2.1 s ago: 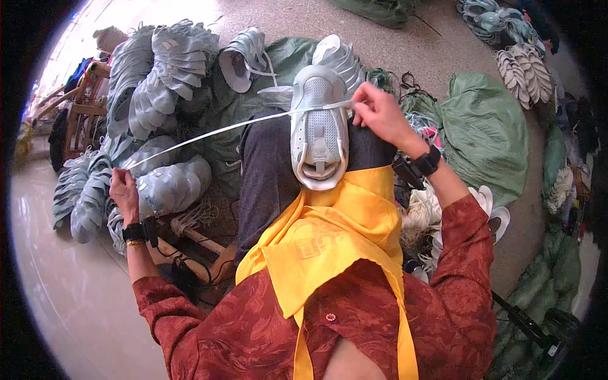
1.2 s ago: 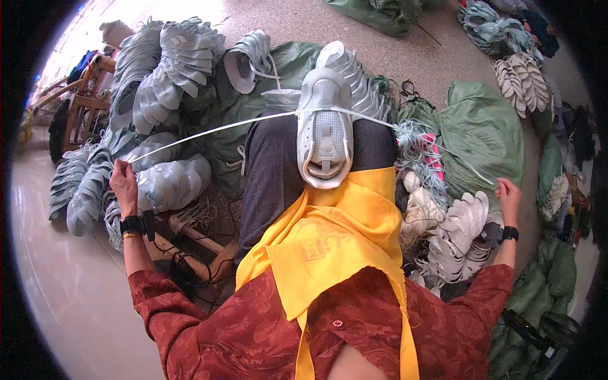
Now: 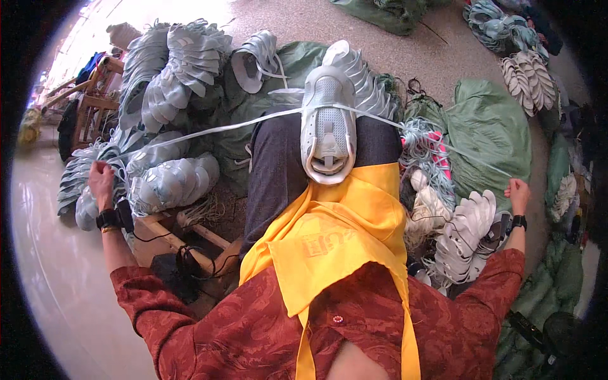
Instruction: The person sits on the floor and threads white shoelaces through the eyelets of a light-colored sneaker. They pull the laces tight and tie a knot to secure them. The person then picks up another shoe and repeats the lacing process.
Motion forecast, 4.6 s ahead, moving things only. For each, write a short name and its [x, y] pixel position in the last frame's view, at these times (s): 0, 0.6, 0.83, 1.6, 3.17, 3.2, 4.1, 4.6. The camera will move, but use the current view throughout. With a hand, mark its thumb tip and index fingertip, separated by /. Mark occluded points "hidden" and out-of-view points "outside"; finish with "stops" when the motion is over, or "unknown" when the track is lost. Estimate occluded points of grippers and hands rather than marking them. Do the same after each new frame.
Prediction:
left hand: [105, 163]/[105, 164] [225, 181]/[223, 187] [266, 163]/[262, 170] [301, 114]/[297, 113] [310, 104]/[308, 105] [310, 104]/[308, 105] [312, 108]/[306, 108] [315, 107]/[306, 106]
right hand: [511, 177]/[509, 180] [429, 158]/[422, 155] [376, 141]/[370, 138] [362, 113]/[358, 112] [347, 107]/[351, 105] [347, 107]/[351, 105] [346, 106]/[353, 104] [344, 111]/[350, 104]

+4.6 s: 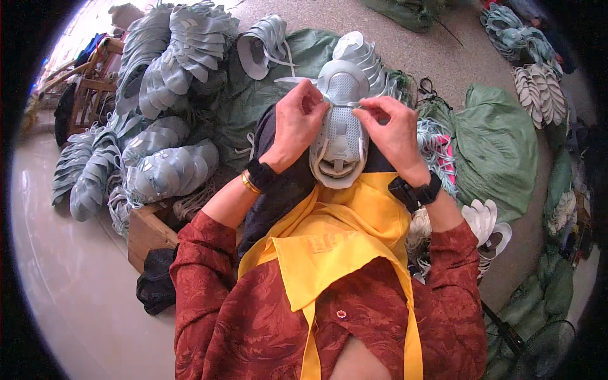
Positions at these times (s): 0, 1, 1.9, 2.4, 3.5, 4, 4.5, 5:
white shoelace: [342, 104] [344, 107] [331, 109] [331, 107] [379, 97] [384, 95] [382, 90] [359, 111]
left hand: [327, 103]/[317, 101] [328, 117]/[330, 104] [323, 116]/[323, 103] [324, 110]/[323, 103] [369, 111]/[366, 111] [380, 96]/[380, 105] [377, 94]/[379, 101] [343, 113]/[335, 107]
right hand: [358, 112]/[365, 104] [365, 118]/[363, 111] [335, 113]/[337, 110] [335, 110]/[338, 109] [401, 95]/[390, 83] [400, 79]/[387, 71] [385, 95]/[377, 85] [388, 77]/[383, 81]

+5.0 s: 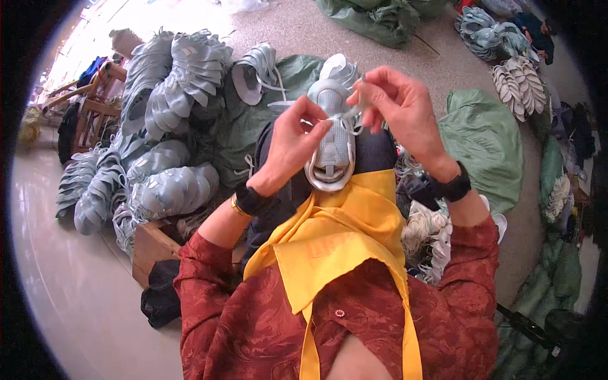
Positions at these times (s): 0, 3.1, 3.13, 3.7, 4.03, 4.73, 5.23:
white shoelace: [342, 117] [327, 122] stops
left hand: [330, 122]/[322, 118] [202, 163]/[199, 166] [205, 168]/[201, 171] [315, 115]/[309, 114] [325, 119]/[317, 119] [319, 114]/[312, 124] [318, 120]/[314, 117]
right hand: [361, 85]/[358, 89] [363, 161]/[366, 154] [363, 156]/[366, 150] [349, 113]/[347, 113] [343, 111]/[346, 123] [342, 105]/[347, 122] [343, 138]/[353, 136]

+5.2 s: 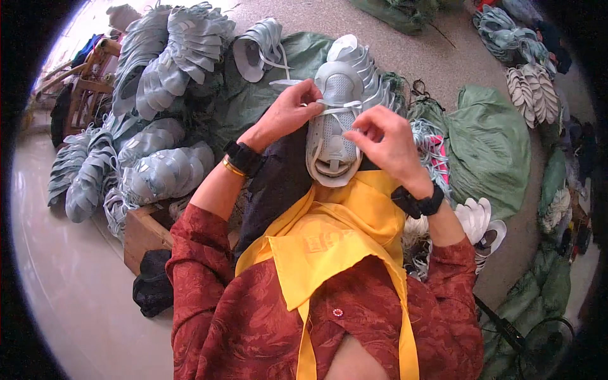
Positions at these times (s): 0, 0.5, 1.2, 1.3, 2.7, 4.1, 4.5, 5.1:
left hand: [324, 106]/[319, 103] [321, 104]/[319, 99] [322, 118]/[313, 120] [302, 120]/[293, 123] [272, 131]/[266, 129] [108, 162]/[106, 165] [113, 151]/[112, 151] [245, 154]/[241, 157]
right hand: [351, 130]/[362, 128] [361, 130]/[368, 136] [377, 136]/[379, 141] [378, 135]/[381, 140] [402, 130]/[403, 128] [496, 187]/[496, 183] [483, 185]/[482, 188] [432, 165]/[425, 161]

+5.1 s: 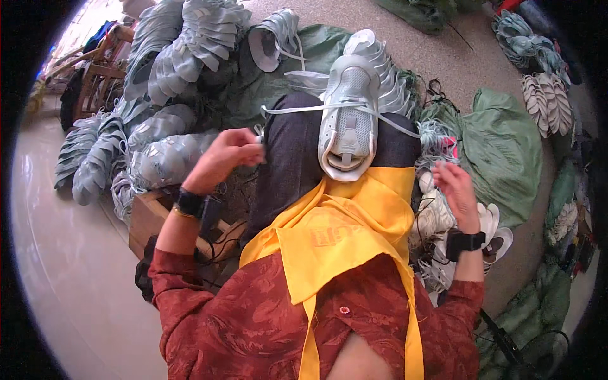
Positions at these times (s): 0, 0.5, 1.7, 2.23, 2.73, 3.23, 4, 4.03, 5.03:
left hand: [257, 142]/[253, 145] [316, 109]/[309, 110] [331, 103]/[322, 100] [328, 103]/[318, 105] [328, 105]/[319, 103] [331, 103]/[320, 100] [342, 115]/[331, 106] [343, 116]/[331, 106] [335, 107]/[329, 102]
right hand: [444, 166]/[438, 163] [389, 120]/[388, 114] [385, 112]/[386, 109] [383, 108]/[383, 106] [373, 110]/[377, 107] [372, 118]/[378, 111] [380, 116]/[379, 113] [379, 115]/[379, 112] [372, 106]/[374, 110]

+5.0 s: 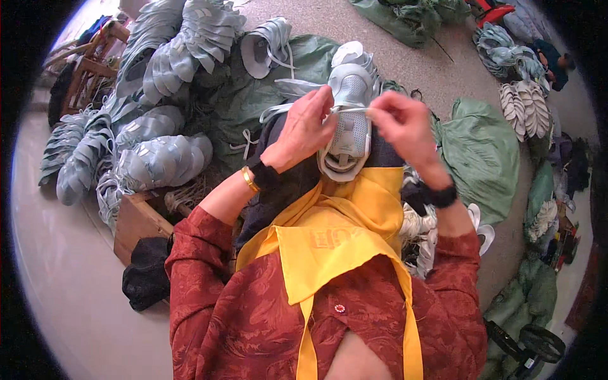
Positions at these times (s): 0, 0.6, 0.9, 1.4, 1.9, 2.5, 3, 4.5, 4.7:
left hand: [332, 111]/[328, 106] [325, 96]/[322, 105] [194, 106]/[192, 118] [310, 112]/[302, 108] [336, 105]/[335, 101] [335, 105]/[328, 108] [336, 115]/[332, 109] [305, 126]/[299, 121] [308, 124]/[302, 119]
right hand: [371, 109]/[372, 113] [437, 117]/[432, 126] [490, 183]/[488, 187] [393, 134]/[393, 128] [374, 132]/[373, 129] [372, 130]/[373, 129] [394, 149]/[396, 154] [370, 134]/[373, 129] [369, 137]/[373, 128]

